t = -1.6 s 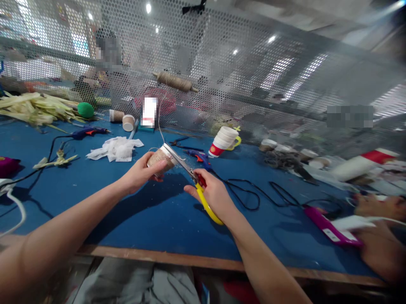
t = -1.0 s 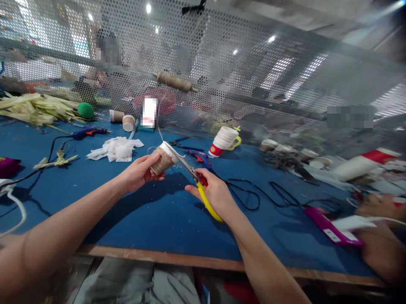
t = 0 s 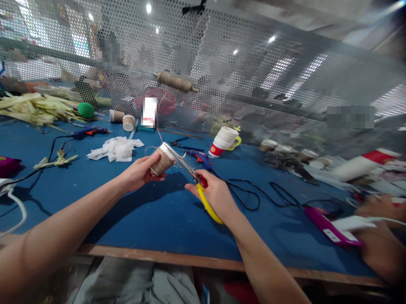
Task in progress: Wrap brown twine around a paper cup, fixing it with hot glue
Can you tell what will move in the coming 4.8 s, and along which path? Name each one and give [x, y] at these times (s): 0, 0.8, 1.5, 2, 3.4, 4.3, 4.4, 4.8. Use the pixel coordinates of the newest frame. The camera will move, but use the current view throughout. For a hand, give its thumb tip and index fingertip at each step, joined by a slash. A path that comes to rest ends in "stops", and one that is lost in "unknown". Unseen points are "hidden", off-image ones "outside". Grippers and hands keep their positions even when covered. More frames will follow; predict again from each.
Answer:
left hand: [161, 154]/[167, 160] [165, 159]/[165, 158] [166, 161]/[167, 162] [161, 154]/[167, 162] [165, 160]/[168, 162] stops

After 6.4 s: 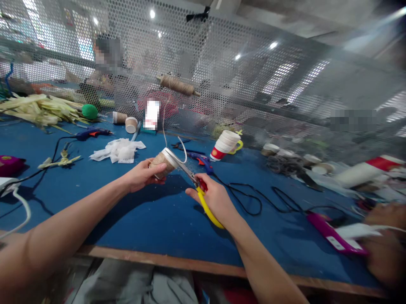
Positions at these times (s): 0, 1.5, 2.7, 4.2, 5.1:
scissors with yellow and red handles: [199, 187] [199, 187] [199, 187] [199, 188] [206, 197]
left hand: [168, 166]/[169, 165] [165, 162]/[168, 162] [167, 164]/[167, 159] [166, 168]/[169, 161] [151, 160]/[171, 165]
right hand: [184, 190]/[192, 182] [185, 189]/[193, 181] [185, 189]/[193, 182] [186, 189]/[192, 183] [201, 188]/[206, 181]

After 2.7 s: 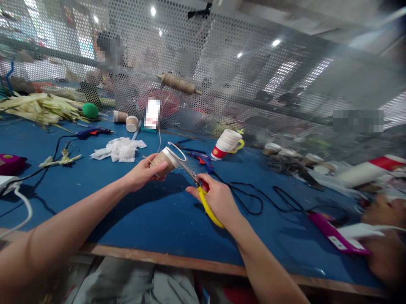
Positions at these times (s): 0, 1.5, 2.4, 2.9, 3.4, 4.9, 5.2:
twine-wrapped paper cup: [165, 161] [166, 165] [166, 168] [164, 163] [168, 168] [176, 182] [178, 186]
scissors with yellow and red handles: [200, 186] [201, 187] [207, 196] [213, 216] stops
white paper cup rim ring: hidden hidden [182, 180] [197, 177] hidden hidden hidden
left hand: [168, 163]/[168, 158] [167, 167]/[170, 160] [152, 159]/[172, 164] [155, 154]/[169, 160] [164, 162]/[173, 163] [173, 182]/[182, 172] [174, 186]/[183, 175]
right hand: [186, 188]/[194, 182] [187, 188]/[194, 182] [202, 187]/[207, 180] [203, 178]/[205, 187] [238, 168]/[215, 180] [186, 172]/[187, 171] [190, 173]/[188, 177]

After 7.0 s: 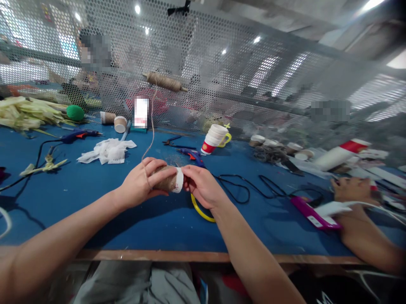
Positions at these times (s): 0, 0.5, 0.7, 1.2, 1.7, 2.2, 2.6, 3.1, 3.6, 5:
twine-wrapped paper cup: [170, 180] [170, 181] [169, 178] [169, 179] [170, 181] [169, 189] [168, 188] [167, 189] [166, 187] [162, 171]
left hand: [168, 192]/[174, 170] [167, 191]/[175, 172] [166, 189]/[172, 168] [168, 192]/[173, 169] [168, 193]/[174, 171] [163, 186]/[174, 177] [160, 184]/[174, 176] [159, 178]/[176, 181] [158, 175]/[175, 180] [162, 171]/[165, 158]
right hand: [181, 168]/[183, 176] [183, 173]/[185, 176] [184, 170]/[185, 175] [182, 172]/[183, 175] [181, 171]/[183, 176] [179, 174]/[178, 173] [182, 172]/[180, 170] [179, 174]/[177, 172] [179, 173]/[177, 171] [172, 171]/[172, 175]

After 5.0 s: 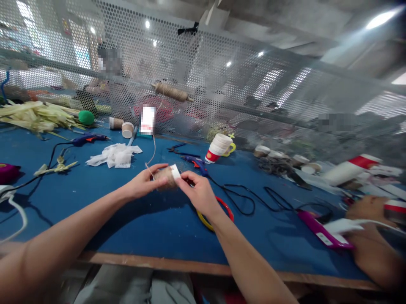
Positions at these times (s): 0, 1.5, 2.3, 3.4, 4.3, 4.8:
twine-wrapped paper cup: [167, 177] [153, 160] [160, 167] [161, 179] stops
blue hot glue gun: [198, 164] [198, 161] [206, 159] [194, 166] [189, 180] [188, 181]
left hand: [168, 178]/[170, 165] [156, 162]/[159, 159] [164, 172]/[167, 160] [163, 180]/[160, 178] [160, 181]/[159, 182] [161, 182]/[166, 174]
right hand: [178, 179]/[177, 182] [197, 165]/[199, 161] [192, 162]/[188, 162] [183, 172]/[182, 174] [181, 188]/[188, 201] [181, 189]/[191, 204]

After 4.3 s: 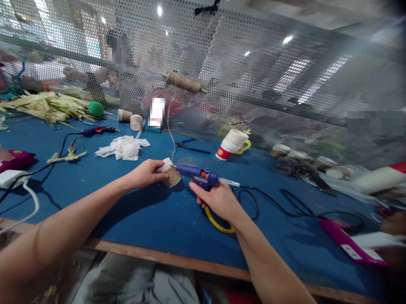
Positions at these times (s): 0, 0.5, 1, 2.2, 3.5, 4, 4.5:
left hand: [168, 176]/[167, 177] [169, 177]/[174, 169] stops

